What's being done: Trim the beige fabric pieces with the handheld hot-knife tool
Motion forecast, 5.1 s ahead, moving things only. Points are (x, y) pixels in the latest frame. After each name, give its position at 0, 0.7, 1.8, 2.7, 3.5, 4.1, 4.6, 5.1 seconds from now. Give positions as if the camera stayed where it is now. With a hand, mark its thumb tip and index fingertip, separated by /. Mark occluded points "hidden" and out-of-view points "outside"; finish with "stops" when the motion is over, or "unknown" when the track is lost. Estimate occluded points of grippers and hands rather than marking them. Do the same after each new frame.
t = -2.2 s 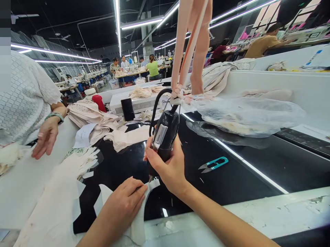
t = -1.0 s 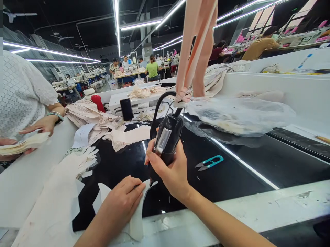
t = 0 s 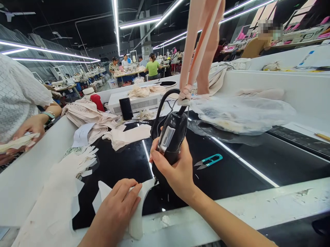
black handheld hot-knife tool: (170, 142) (179, 154) (169, 143) (159, 141) (171, 134) (153, 139) (153, 136) (149, 139)
beige fabric piece: (136, 210) (124, 185) stops
left hand: (137, 195)/(142, 185) (125, 194)/(140, 187) (150, 232)/(150, 194) (150, 229)/(150, 197) (151, 233)/(149, 196) (152, 233)/(151, 196) (153, 233)/(150, 196) (153, 230)/(151, 196)
right hand: (151, 147)/(162, 143) (153, 163)/(168, 157) (145, 150)/(158, 145) (140, 149)/(150, 143) (149, 140)/(159, 136) (133, 148)/(144, 143) (134, 145)/(144, 140) (130, 147)/(141, 139)

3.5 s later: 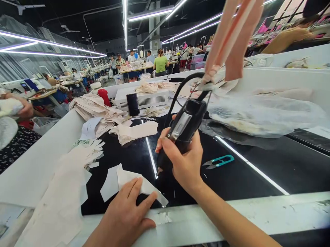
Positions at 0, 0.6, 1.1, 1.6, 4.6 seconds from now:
black handheld hot-knife tool: (183, 130) (164, 135) (164, 132) (159, 135) (241, 111)
left hand: (155, 226)/(154, 191) (156, 227)/(156, 191) (157, 227)/(156, 191) (157, 224)/(156, 192) (150, 216)/(154, 191)
right hand: (160, 136)/(170, 133) (143, 143)/(154, 139) (143, 140)/(153, 136) (140, 142)/(150, 134) (292, 104)/(232, 92)

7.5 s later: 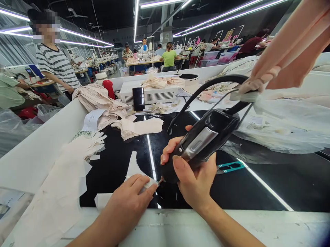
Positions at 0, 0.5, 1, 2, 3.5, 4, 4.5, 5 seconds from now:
black handheld hot-knife tool: (200, 143) (190, 137) (183, 134) (185, 141) (177, 137) (170, 134) (170, 135) (176, 137)
beige fabric piece: (135, 172) (139, 178) (143, 181) (145, 190) (143, 191) (142, 189) (140, 197) (136, 197)
left hand: (148, 191)/(156, 185) (144, 192)/(156, 185) (146, 193)/(158, 185) (142, 190)/(148, 182) (142, 193)/(150, 184) (142, 193)/(151, 183) (134, 183)/(142, 177) (126, 170)/(138, 171)
right hand: (171, 151)/(188, 136) (162, 145)/(178, 142) (157, 141)/(171, 136) (157, 147)/(173, 140) (150, 145)/(165, 138) (145, 141)/(157, 134) (145, 143)/(159, 134) (148, 145)/(163, 137)

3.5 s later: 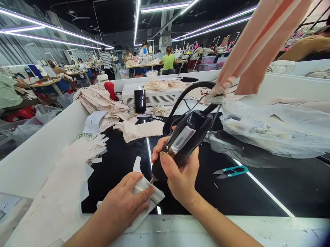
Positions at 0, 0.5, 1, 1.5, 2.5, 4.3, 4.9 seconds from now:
black handheld hot-knife tool: (183, 141) (176, 137) (176, 138) (183, 141) (182, 136) (197, 119) (235, 121)
beige fabric piece: (146, 196) (144, 194) (142, 203) (138, 203) (139, 203) (144, 210) (149, 193)
left hand: (145, 198)/(153, 189) (146, 198)/(154, 187) (138, 188)/(145, 182) (128, 174)/(141, 175) (121, 182)/(143, 183) (145, 181)/(150, 180) (141, 170)/(147, 169)
right hand: (157, 149)/(172, 142) (150, 145)/(163, 138) (151, 146)/(165, 138) (154, 149)/(170, 141) (151, 143)/(168, 139) (183, 128)/(197, 109) (144, 185)/(139, 168)

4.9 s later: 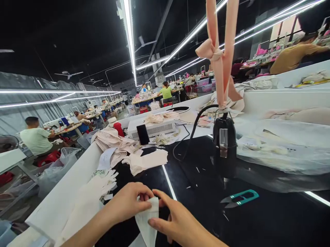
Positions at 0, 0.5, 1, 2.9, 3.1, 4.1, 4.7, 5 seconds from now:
beige fabric piece: (147, 221) (136, 147) (141, 160) (138, 162) stops
beige fabric piece: hidden hidden hidden (95, 192) (107, 188) (134, 224) (139, 202) (139, 228)
left hand: (147, 205)/(154, 204) (128, 145)/(129, 146) (131, 167)/(136, 169) (97, 170)/(94, 177) (109, 174)/(106, 181) (136, 194)/(131, 212) (128, 201)/(126, 209) (123, 234)/(118, 246)
right hand: (151, 223)/(146, 204) (151, 147)/(146, 147) (152, 166)/(153, 163) unknown

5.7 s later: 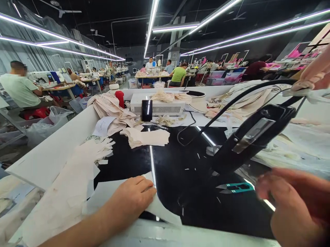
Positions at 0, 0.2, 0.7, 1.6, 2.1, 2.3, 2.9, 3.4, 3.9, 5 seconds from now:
black handheld hot-knife tool: (251, 138) (251, 137) (204, 130) (181, 131) (183, 132) (182, 131) (181, 131) (182, 130) (181, 132) (173, 132)
left hand: (150, 194)/(156, 195) (159, 196)/(162, 200) (165, 191)/(164, 194) (165, 197)/(167, 191) (162, 195)/(166, 191) (161, 196)/(165, 191) stops
right hand: (261, 170)/(280, 158) (235, 150)/(248, 127) (189, 139)/(193, 132) (177, 142)/(177, 134) (176, 145)/(177, 137) (175, 145)/(176, 138) (174, 145)/(176, 137) (176, 141)/(177, 136) (172, 143)/(174, 138) (168, 144)/(171, 136)

